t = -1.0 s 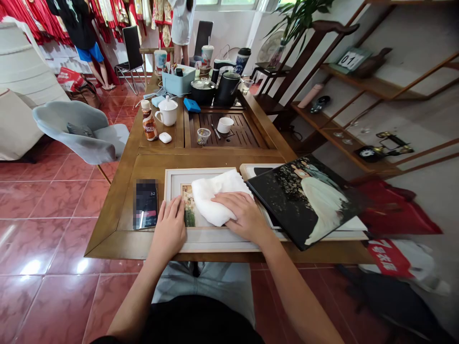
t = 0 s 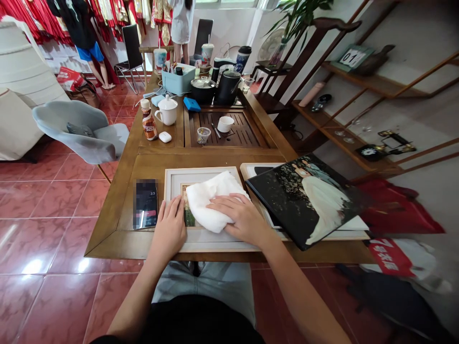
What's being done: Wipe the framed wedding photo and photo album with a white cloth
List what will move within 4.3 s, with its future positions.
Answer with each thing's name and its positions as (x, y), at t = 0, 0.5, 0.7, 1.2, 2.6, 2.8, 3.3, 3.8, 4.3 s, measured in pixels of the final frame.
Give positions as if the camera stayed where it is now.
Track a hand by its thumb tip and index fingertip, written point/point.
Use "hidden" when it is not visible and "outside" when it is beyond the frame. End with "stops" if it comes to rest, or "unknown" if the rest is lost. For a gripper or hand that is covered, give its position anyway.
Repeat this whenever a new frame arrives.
white cloth: (215, 200) (216, 202) (218, 197) (221, 200) (213, 214) (214, 198) (219, 225) (231, 235) (223, 236)
right hand: (222, 221)/(205, 209) (223, 224)/(205, 210) (222, 216)/(207, 202) (226, 221)/(210, 207) (227, 235)/(205, 221) (218, 218)/(202, 202) (230, 247)/(210, 230) (232, 264)/(214, 244) (217, 266)/(206, 244)

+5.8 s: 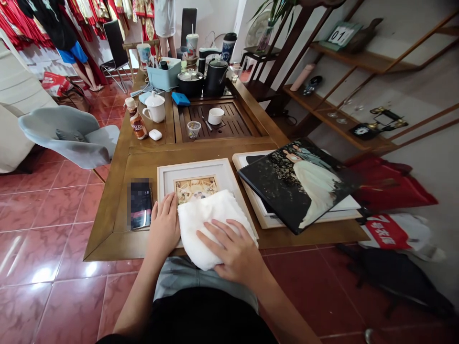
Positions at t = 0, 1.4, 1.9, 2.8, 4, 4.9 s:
white cloth: (213, 226) (225, 218) (217, 218) (212, 208) (213, 197) (183, 179)
right hand: (215, 254)/(199, 234) (228, 242)/(213, 224) (220, 241)/(204, 224) (216, 230)/(200, 216) (214, 218)/(199, 205) (187, 196)/(173, 187)

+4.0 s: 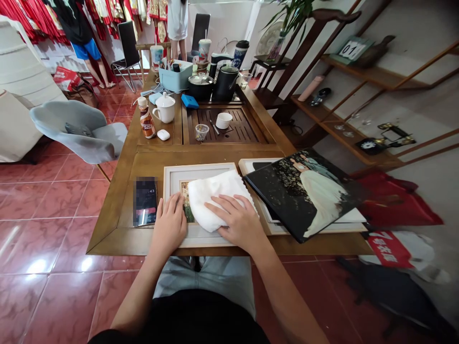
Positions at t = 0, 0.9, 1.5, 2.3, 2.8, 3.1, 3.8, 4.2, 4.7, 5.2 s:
white cloth: (218, 199) (189, 180) (209, 176) (215, 205) (214, 208) (218, 194) (216, 203) (223, 197) (220, 199) (214, 208)
right hand: (217, 220)/(204, 206) (192, 196)/(179, 187) (210, 192)/(196, 183) (221, 223)/(203, 213) (220, 228)/(202, 216) (220, 215)/(204, 202) (225, 226)/(205, 213) (228, 221)/(210, 207) (225, 222)/(207, 209) (224, 228)/(205, 216)

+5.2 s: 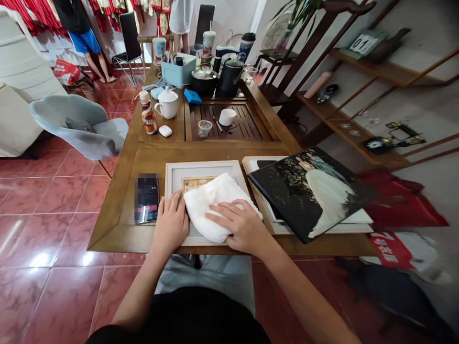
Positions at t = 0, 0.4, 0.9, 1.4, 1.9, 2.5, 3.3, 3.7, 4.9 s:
white cloth: (217, 206) (216, 206) (225, 199) (223, 201) (216, 207) (225, 201) (217, 207) (217, 207) (202, 180)
right hand: (227, 227)/(207, 214) (226, 226)/(207, 212) (229, 223)/(211, 211) (227, 224)/(209, 211) (226, 227)/(206, 214) (227, 224)/(209, 210) (226, 227)/(206, 214) (227, 226)/(207, 213) (206, 198)/(190, 188)

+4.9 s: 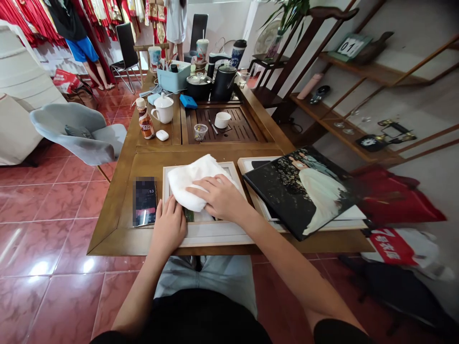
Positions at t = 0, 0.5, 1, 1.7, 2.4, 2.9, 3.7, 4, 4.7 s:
white cloth: (199, 182) (207, 176) (214, 207) (214, 197) (215, 201) (214, 199) (220, 227) (241, 225) (238, 225)
right hand: (203, 199)/(187, 190) (211, 191)/(195, 183) (224, 222)/(207, 218) (218, 215)/(203, 207) (222, 222)/(204, 211) (218, 219)/(202, 206) (232, 253)/(208, 236) (245, 251)/(224, 232) (240, 251)/(220, 233)

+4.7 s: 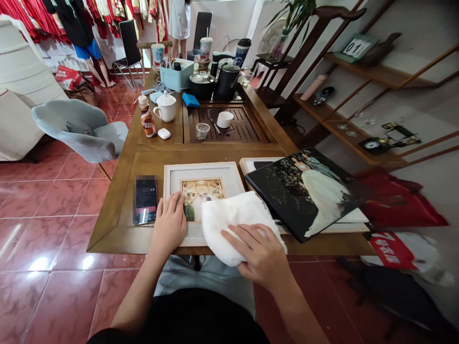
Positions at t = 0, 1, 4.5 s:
white cloth: (239, 226) (219, 229) (291, 160)
black photo album with bride picture: (306, 192) (306, 192) (247, 210)
left hand: (181, 211)/(185, 196) (182, 211)/(185, 196) (235, 245)/(215, 229)
right hand: (240, 252)/(220, 233) (221, 256)/(202, 236) (304, 137)/(295, 143)

